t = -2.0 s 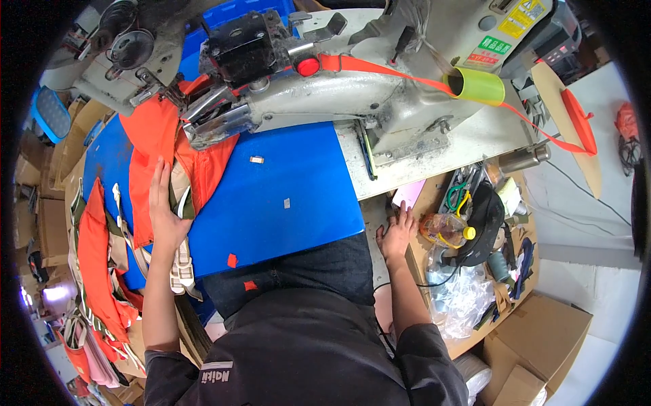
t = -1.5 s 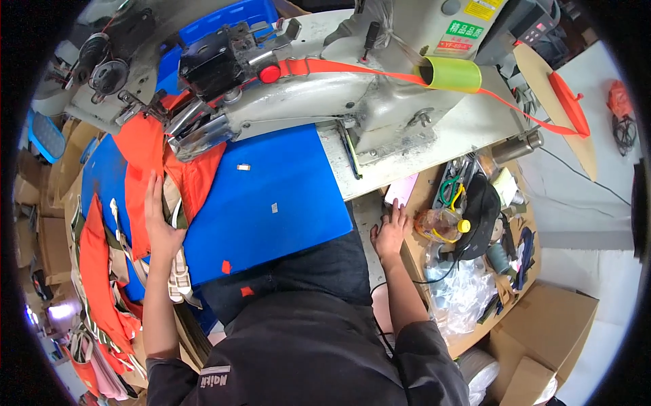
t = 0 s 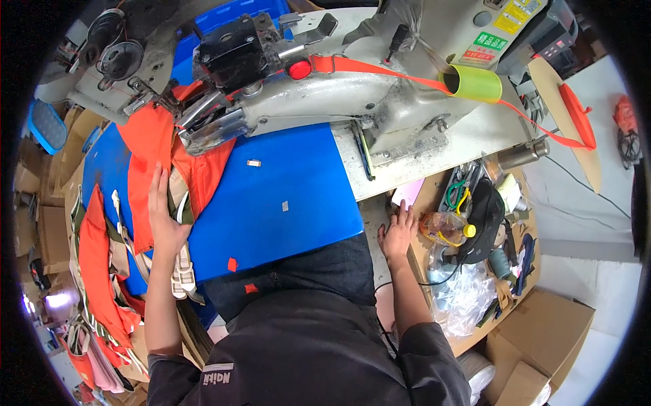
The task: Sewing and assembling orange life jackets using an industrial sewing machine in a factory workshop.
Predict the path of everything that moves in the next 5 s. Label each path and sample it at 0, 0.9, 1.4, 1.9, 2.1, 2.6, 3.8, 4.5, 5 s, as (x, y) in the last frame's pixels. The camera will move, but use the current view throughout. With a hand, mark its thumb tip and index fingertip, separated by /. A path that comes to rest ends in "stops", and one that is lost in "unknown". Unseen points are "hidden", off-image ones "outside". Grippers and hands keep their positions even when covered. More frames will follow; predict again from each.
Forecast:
right hand: (385, 228)/(394, 219) (384, 227)/(393, 218) (383, 228)/(392, 219) (383, 228)/(392, 219) (383, 226)/(393, 217) (389, 223)/(399, 213) (389, 202)/(414, 203) (384, 213)/(413, 210) (382, 211)/(413, 210)

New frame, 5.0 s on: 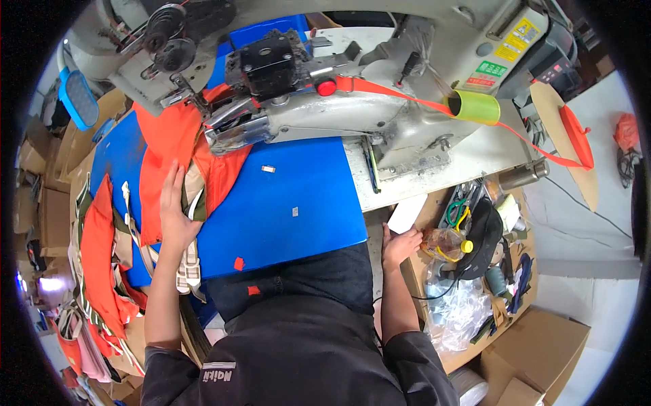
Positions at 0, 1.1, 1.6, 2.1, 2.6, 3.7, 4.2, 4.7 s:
orange life jacket with white zipper: (99, 252) (99, 252) (99, 252) (99, 252) (102, 262) (101, 200) (128, 233) (55, 214)
left hand: (199, 205)/(183, 165) (193, 204)/(181, 163) (202, 204)/(187, 161) (233, 187)/(214, 142) (125, 268)/(115, 266) (36, 252)/(34, 262) (155, 260)/(137, 240) unknown
right hand: (384, 225)/(414, 227) (383, 221)/(410, 228) (366, 238)/(389, 229) (352, 295)/(333, 281) (282, 294)/(265, 285) (203, 237)/(182, 205) (186, 215)/(174, 191) (193, 193)/(181, 168)

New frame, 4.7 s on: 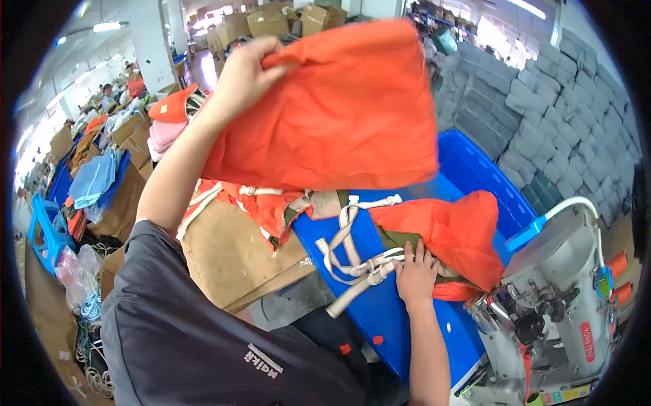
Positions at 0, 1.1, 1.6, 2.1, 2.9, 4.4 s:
orange life jacket with white zipper: (331, 112) (318, 185) (361, 176) (366, 240) (361, 270) (365, 270)
left hand: (286, 66)/(275, 59) (294, 133)/(327, 101) (353, 53)/(365, 44) (302, 306)/(308, 292) (450, 234)/(439, 230) (450, 216)/(445, 210)
right hand: (394, 265)/(410, 246) (378, 255)/(409, 227) (420, 249)/(450, 231) (420, 277)/(428, 271) (418, 318)/(426, 315) (407, 324)/(420, 304)

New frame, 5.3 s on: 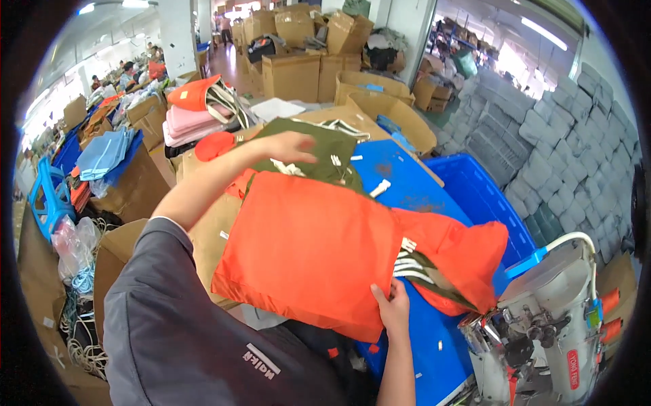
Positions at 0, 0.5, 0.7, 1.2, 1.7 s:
orange life jacket with white zipper: (310, 254) (331, 270) (362, 244) (368, 271) (365, 265)
left hand: (312, 160)/(312, 146) (407, 214)/(390, 222) (439, 157)/(410, 174) (458, 235)/(436, 228) (393, 225)/(387, 228)
right hand: (371, 288)/(384, 279) (340, 338)/(363, 324) (314, 356)/(373, 322) (426, 319)/(427, 302) (409, 324)/(418, 313)

